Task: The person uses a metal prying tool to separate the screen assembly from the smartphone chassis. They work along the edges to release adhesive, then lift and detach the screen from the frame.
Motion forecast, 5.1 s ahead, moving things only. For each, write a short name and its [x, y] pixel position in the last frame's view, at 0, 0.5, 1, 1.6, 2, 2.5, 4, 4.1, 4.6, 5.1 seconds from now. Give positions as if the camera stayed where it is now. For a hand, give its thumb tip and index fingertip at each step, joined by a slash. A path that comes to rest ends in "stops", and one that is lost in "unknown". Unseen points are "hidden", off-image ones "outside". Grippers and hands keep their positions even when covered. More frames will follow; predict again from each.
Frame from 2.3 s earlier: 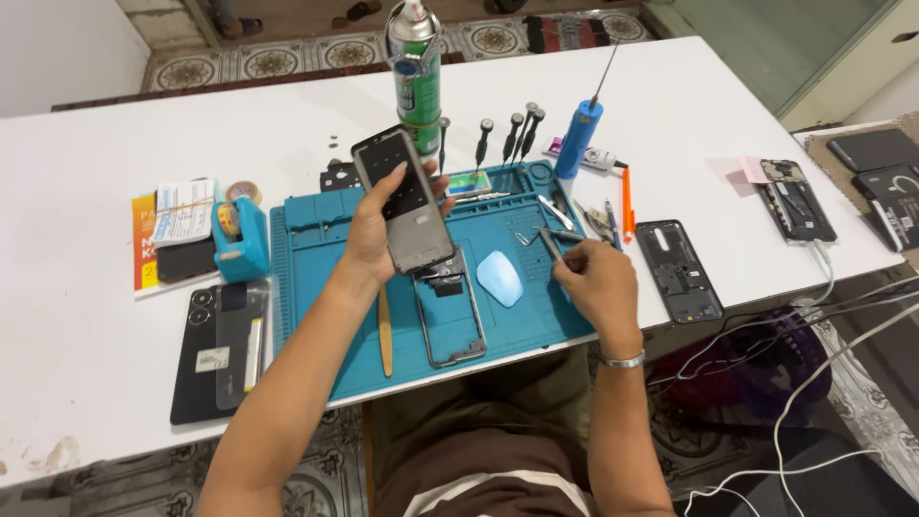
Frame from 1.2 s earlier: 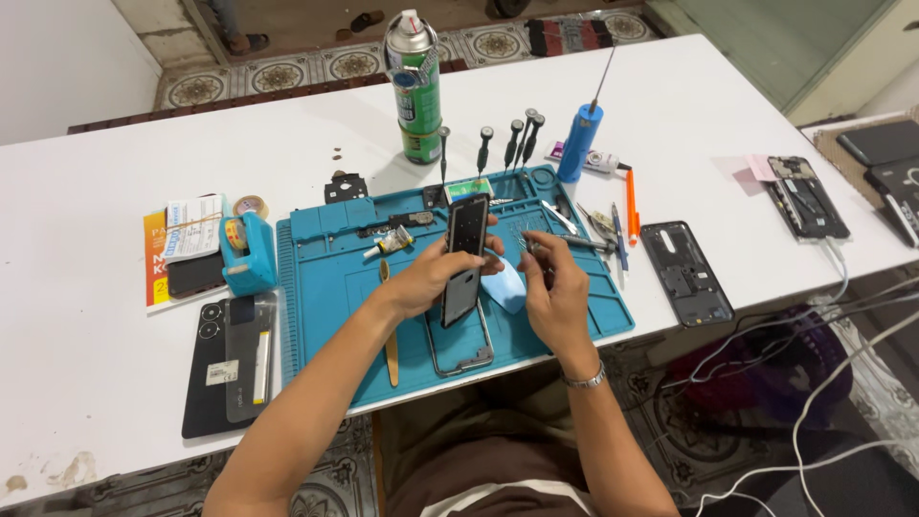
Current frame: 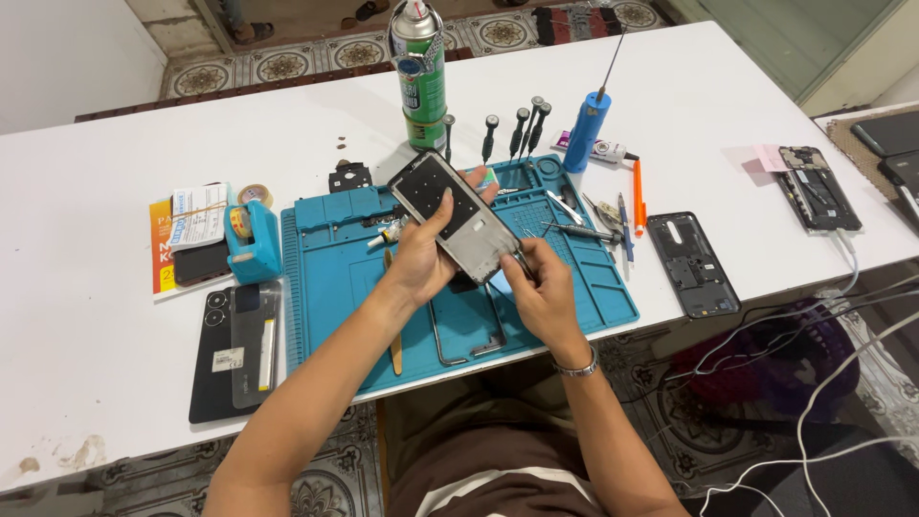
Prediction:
black and silver phone screen assembly: [454, 217] [451, 219] [431, 201] [437, 205] [431, 206] [431, 207] [451, 221] [463, 228] [469, 230] [481, 238]
left hand: [449, 186]/[472, 166] [475, 214]/[485, 171] [447, 184]/[453, 146] [449, 180]/[472, 163] [441, 178]/[461, 171] [441, 179]/[463, 172] [480, 207]/[491, 197] [492, 220]/[500, 210] [501, 235]/[509, 209] [508, 243]/[515, 217]
right hand: [501, 252]/[502, 251] [505, 244]/[503, 259] [503, 244]/[499, 241] [509, 244]/[504, 231] [507, 246]/[501, 239] [509, 245]/[501, 241] [508, 242]/[521, 252] [509, 243]/[522, 253] stops

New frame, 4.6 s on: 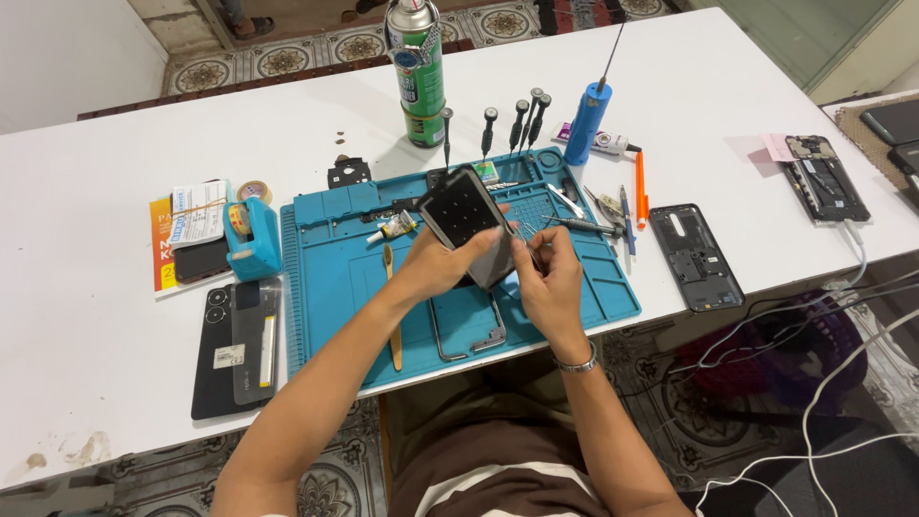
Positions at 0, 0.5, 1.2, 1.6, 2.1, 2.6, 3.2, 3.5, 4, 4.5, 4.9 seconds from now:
black and silver phone screen assembly: [470, 227] [481, 235] [488, 246] [486, 244] [447, 209] [454, 216] [473, 234] [468, 229] [465, 229] [480, 238] [487, 242]
curved metal tweezers (prying tool): [530, 251] [532, 250] [529, 230] [532, 241] [530, 246] [530, 244] [533, 254] [530, 249] [530, 251] [534, 255] [537, 257]
left hand: [502, 232]/[510, 205] [509, 240]/[517, 213] [514, 259]/[517, 235] [507, 252]/[512, 234] [475, 210]/[483, 183] [484, 217]/[490, 189] [500, 236]/[511, 211] [498, 231]/[508, 207] [494, 230]/[506, 205] [508, 243]/[520, 216] [514, 250]/[520, 245]
right hand: [515, 237]/[529, 248] [516, 235]/[530, 247] [516, 214]/[532, 228] [518, 225]/[534, 236] [512, 229]/[528, 241] stops

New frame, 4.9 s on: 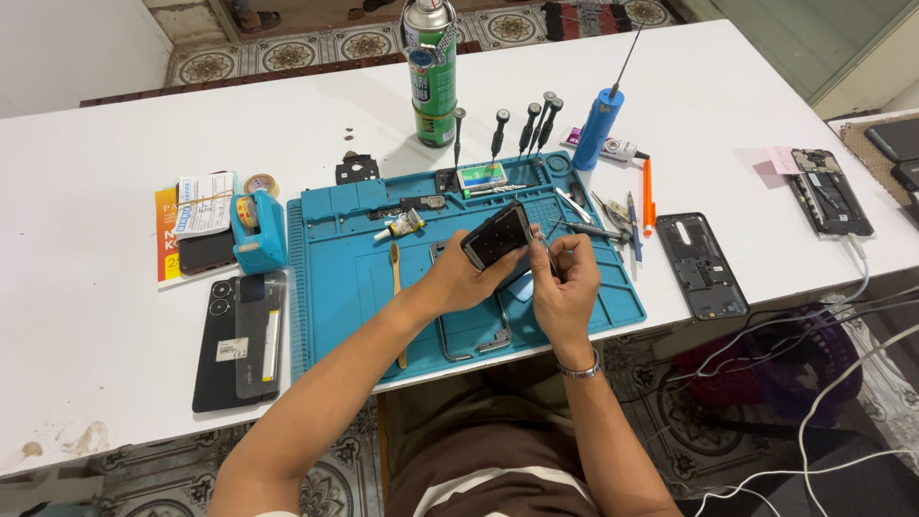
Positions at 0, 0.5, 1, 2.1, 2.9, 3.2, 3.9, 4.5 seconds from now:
black and silver phone screen assembly: [500, 243] [515, 255] [523, 263] [505, 248] [501, 243] [498, 243] [503, 247] [518, 277]
curved metal tweezers (prying tool): [551, 260] [559, 266] [569, 269] [553, 261] [553, 260] [552, 260] [553, 264] [559, 256]
left hand: [528, 252]/[533, 247] [529, 268]/[526, 268] [530, 277]/[548, 251] [528, 256]/[538, 228] [522, 249]/[533, 222] [522, 248]/[535, 223] [524, 254]/[536, 231] [535, 288]/[546, 267]
right hand: [532, 233]/[546, 249] [549, 239]/[561, 254] [559, 247]/[572, 258] [540, 238]/[554, 253] [539, 243]/[555, 257] [539, 244]/[554, 260] [541, 245]/[554, 260] [544, 242]/[565, 263]

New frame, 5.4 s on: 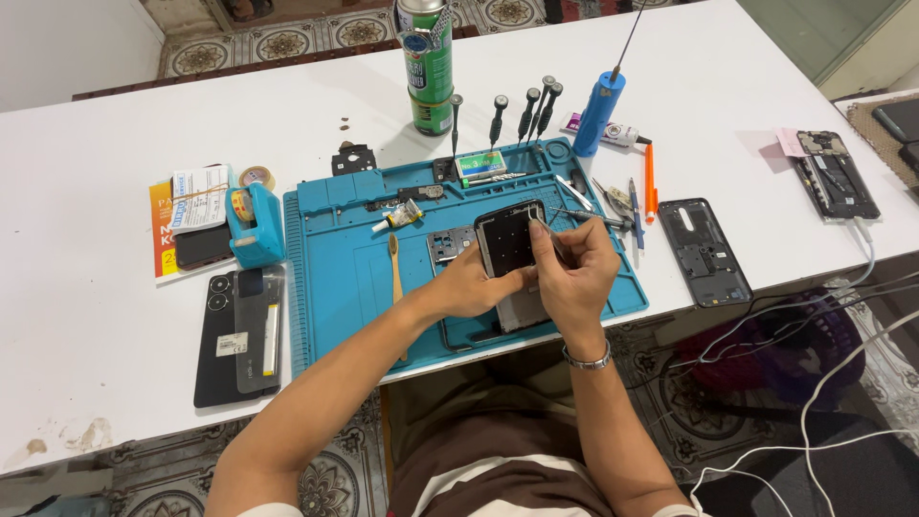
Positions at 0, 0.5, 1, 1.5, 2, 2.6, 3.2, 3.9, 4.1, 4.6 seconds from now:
black and silver phone screen assembly: [515, 264] [519, 268] [520, 270] [496, 234] [476, 230] [436, 191] [436, 196] [429, 203] stops
curved metal tweezers (prying tool): [556, 241] [560, 238] [533, 251] [520, 250] [532, 244] [458, 182] [440, 194] [444, 202] [441, 212] [454, 207]
left hand: [528, 276]/[543, 257] [531, 279]/[541, 259] [530, 283]/[537, 264] [522, 244]/[535, 219] [469, 247]/[489, 197] [384, 163]/[439, 177] [384, 165]/[440, 189] [373, 179]/[432, 201] stops
right hand: [539, 226]/[561, 249] [545, 222]/[564, 247] [522, 240]/[546, 258] [515, 251]/[509, 242] [517, 245]/[526, 220] [423, 212]/[451, 170] [414, 220]/[440, 187] [414, 231]/[442, 203] [418, 233]/[436, 213] [428, 228]/[453, 206]

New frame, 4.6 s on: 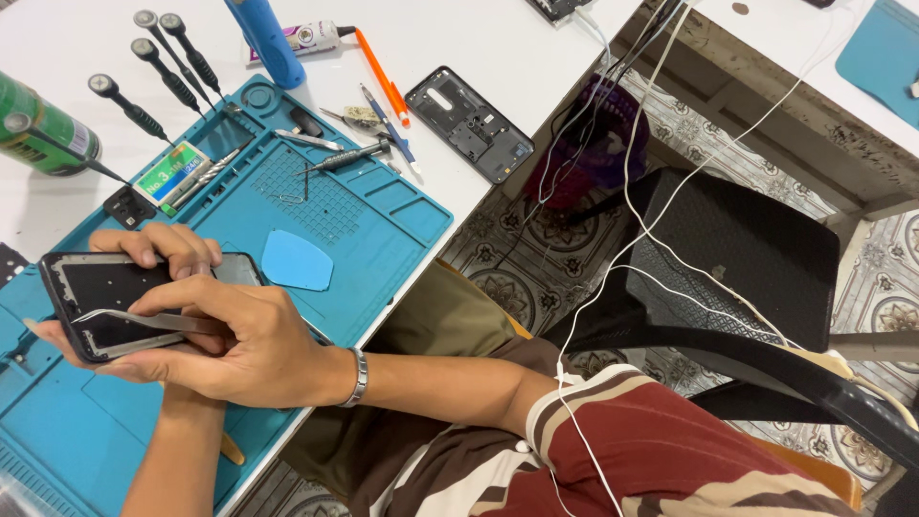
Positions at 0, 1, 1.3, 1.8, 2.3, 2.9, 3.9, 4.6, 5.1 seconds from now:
black and silver phone screen assembly: [151, 302] [142, 282] [143, 282] [130, 268] [131, 265] [132, 263] [75, 272] [17, 314] outside
curved metal tweezers (prying tool): [148, 320] [164, 309] [165, 306] [131, 310] [111, 284] [108, 282] [164, 288] [204, 333] [205, 339]
left hand: [30, 340]/[154, 294] [27, 307]/[151, 259] [14, 304]/[150, 260] outside/[128, 248] [0, 257]/[152, 254] [5, 251]/[154, 258] outside/[72, 243] outside outside
right hand: [127, 379]/[149, 316] [144, 345]/[157, 299] [134, 344]/[155, 297] [117, 342]/[122, 296] [123, 294]/[103, 269] [127, 295]/[102, 269] [186, 291]/[137, 286] [219, 335]/[182, 342] [229, 325]/[179, 349]

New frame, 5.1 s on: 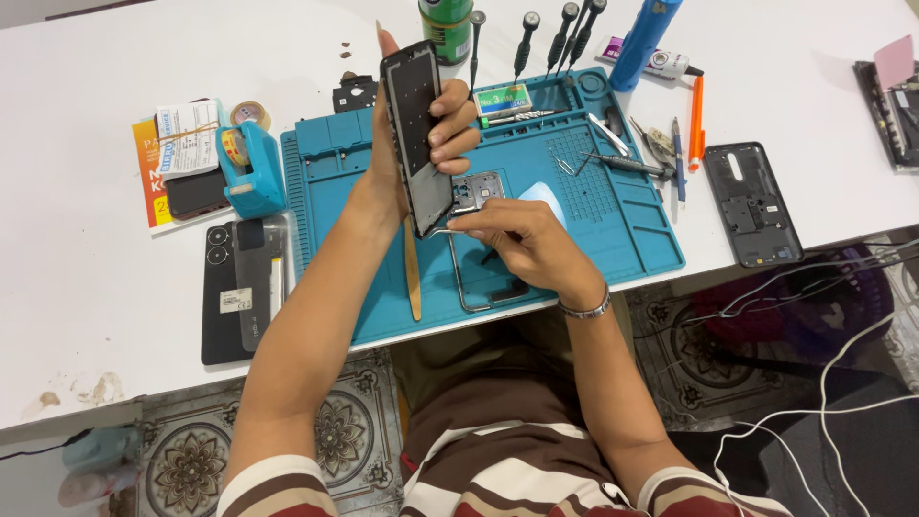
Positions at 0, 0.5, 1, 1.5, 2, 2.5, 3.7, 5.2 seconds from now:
black and silver phone screen assembly: [421, 139] [412, 152] [405, 145] [408, 147] [410, 147] [428, 153] [392, 138] [456, 125]
curved metal tweezers (prying tool): [467, 230] [505, 187] [510, 187] [501, 198] [504, 195] [489, 195] [538, 212] [618, 154]
left hand: [371, 5]/[440, 97] [306, 120]/[404, 118] [285, 84]/[399, 114] [303, 99]/[415, 119] [318, 98]/[418, 121] [375, 107]/[440, 136] [292, 18]/[397, 101] [458, 88]/[490, 69]
right hand: [482, 231]/[454, 224] [502, 191]/[495, 174] [502, 189]/[504, 181] [487, 194]/[499, 197] [489, 191]/[499, 192] [493, 201]/[494, 201] [529, 220]/[536, 217] [556, 173]/[556, 156]

